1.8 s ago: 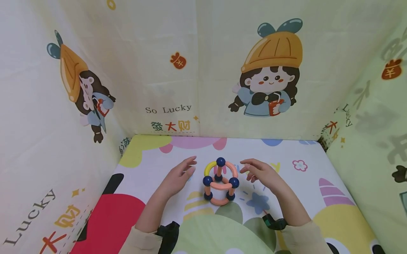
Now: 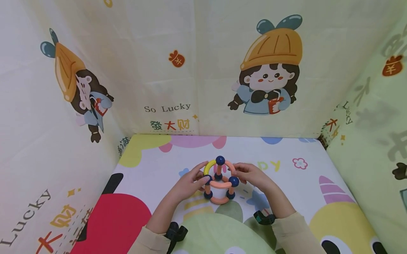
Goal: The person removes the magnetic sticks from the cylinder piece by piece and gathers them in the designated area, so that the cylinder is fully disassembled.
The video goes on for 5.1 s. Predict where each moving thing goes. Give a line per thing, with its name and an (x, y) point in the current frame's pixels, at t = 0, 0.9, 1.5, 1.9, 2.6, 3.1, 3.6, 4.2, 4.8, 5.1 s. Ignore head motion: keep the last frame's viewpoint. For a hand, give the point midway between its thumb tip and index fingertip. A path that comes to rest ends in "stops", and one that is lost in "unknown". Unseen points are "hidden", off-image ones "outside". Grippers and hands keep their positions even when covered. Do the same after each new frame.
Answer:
pink curved magnetic stick: (232, 168) (232, 168) (232, 168) (232, 170) (233, 172) (234, 177) stops
dark blue magnetic ball: (220, 160) (220, 160) (220, 160) (220, 162) (224, 162) (228, 164) stops
pink straight magnetic stick: (219, 170) (219, 170) (219, 170) (219, 171) (223, 171) (226, 173) stops
yellow curved magnetic stick: (209, 166) (209, 166) (209, 166) (208, 167) (211, 164) (216, 161) stops
left hand: (209, 171) (206, 173) (208, 197) (209, 198) (206, 193) (205, 184) (203, 179) (207, 165) stops
right hand: (231, 172) (233, 172) (228, 180) (224, 180) (226, 182) (229, 187) (229, 187) (232, 173) stops

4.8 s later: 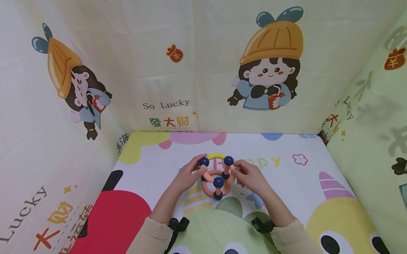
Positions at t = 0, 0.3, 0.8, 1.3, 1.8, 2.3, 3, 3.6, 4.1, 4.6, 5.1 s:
pink curved magnetic stick: (232, 175) (233, 175) (236, 177) (247, 171) (253, 170) stops
dark blue magnetic ball: (228, 161) (228, 161) (228, 161) (228, 161) (228, 161) (228, 161) (228, 161) (229, 162) (232, 164) (232, 169) (231, 172)
pink straight magnetic stick: (226, 170) (226, 170) (226, 170) (226, 170) (226, 170) (226, 170) (226, 170) (227, 170) (229, 173) (230, 178) (229, 180)
yellow curved magnetic stick: (216, 156) (216, 156) (216, 156) (216, 156) (216, 156) (216, 156) (216, 156) (217, 156) (221, 156) (225, 157) (226, 158)
left hand: (207, 162) (206, 162) (206, 162) (205, 161) (198, 167) (200, 175) (205, 177) (206, 178) (207, 175) (208, 173) (207, 168)
right hand: (230, 171) (231, 171) (234, 169) (249, 164) (258, 165) (259, 165) (228, 173) (225, 178) (228, 180) (229, 184) (228, 186)

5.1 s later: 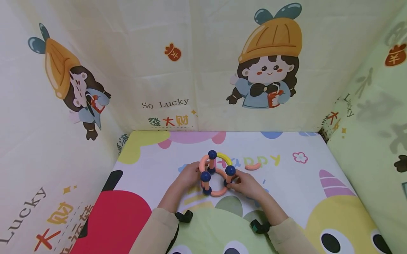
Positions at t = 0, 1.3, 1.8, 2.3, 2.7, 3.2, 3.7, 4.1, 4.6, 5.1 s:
right hand: (228, 185) (226, 158) (225, 158) (225, 158) (225, 158) (224, 160) (228, 158) (233, 162) (228, 171) (228, 168)

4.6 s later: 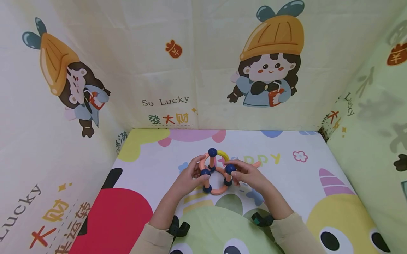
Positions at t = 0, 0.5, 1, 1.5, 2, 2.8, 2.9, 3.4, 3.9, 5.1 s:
dark blue magnetic ball: (230, 169) (230, 166) (230, 165) (234, 161) (250, 155) (254, 159) stops
right hand: (229, 170) (229, 167) (229, 167) (234, 161) (248, 155) (254, 158) (254, 158) (254, 158) (249, 157) (227, 177)

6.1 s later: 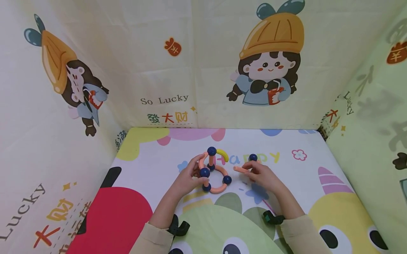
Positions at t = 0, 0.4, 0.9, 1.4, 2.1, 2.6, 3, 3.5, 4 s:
pink straight magnetic stick: (242, 170) (253, 170) (255, 171) (254, 171) (258, 170) stops
yellow curved magnetic stick: (224, 154) (224, 154) (224, 154) (224, 154) (224, 154) (224, 155) (227, 156) (231, 160) (233, 164)
left hand: (206, 167) (205, 167) (206, 177) (207, 185) (207, 187) (208, 188) (207, 186) (205, 182) (204, 178)
right hand: (243, 173) (256, 171) (261, 171) (256, 168) (223, 170) (220, 170) (224, 172) (227, 177) (232, 173)

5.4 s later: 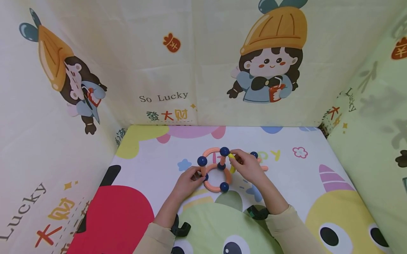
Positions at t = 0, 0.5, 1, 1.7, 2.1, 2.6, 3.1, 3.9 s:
yellow curved magnetic stick: (233, 162) (242, 165) (257, 173) (256, 175) (256, 175) (256, 175) (256, 174) hidden
left hand: (205, 176) (205, 176) (205, 176) (205, 176) (205, 176) (205, 176) (206, 177) (204, 161)
right hand: (229, 158) (243, 158) (264, 169) (265, 172) (265, 172) (265, 172) (255, 164) (221, 150)

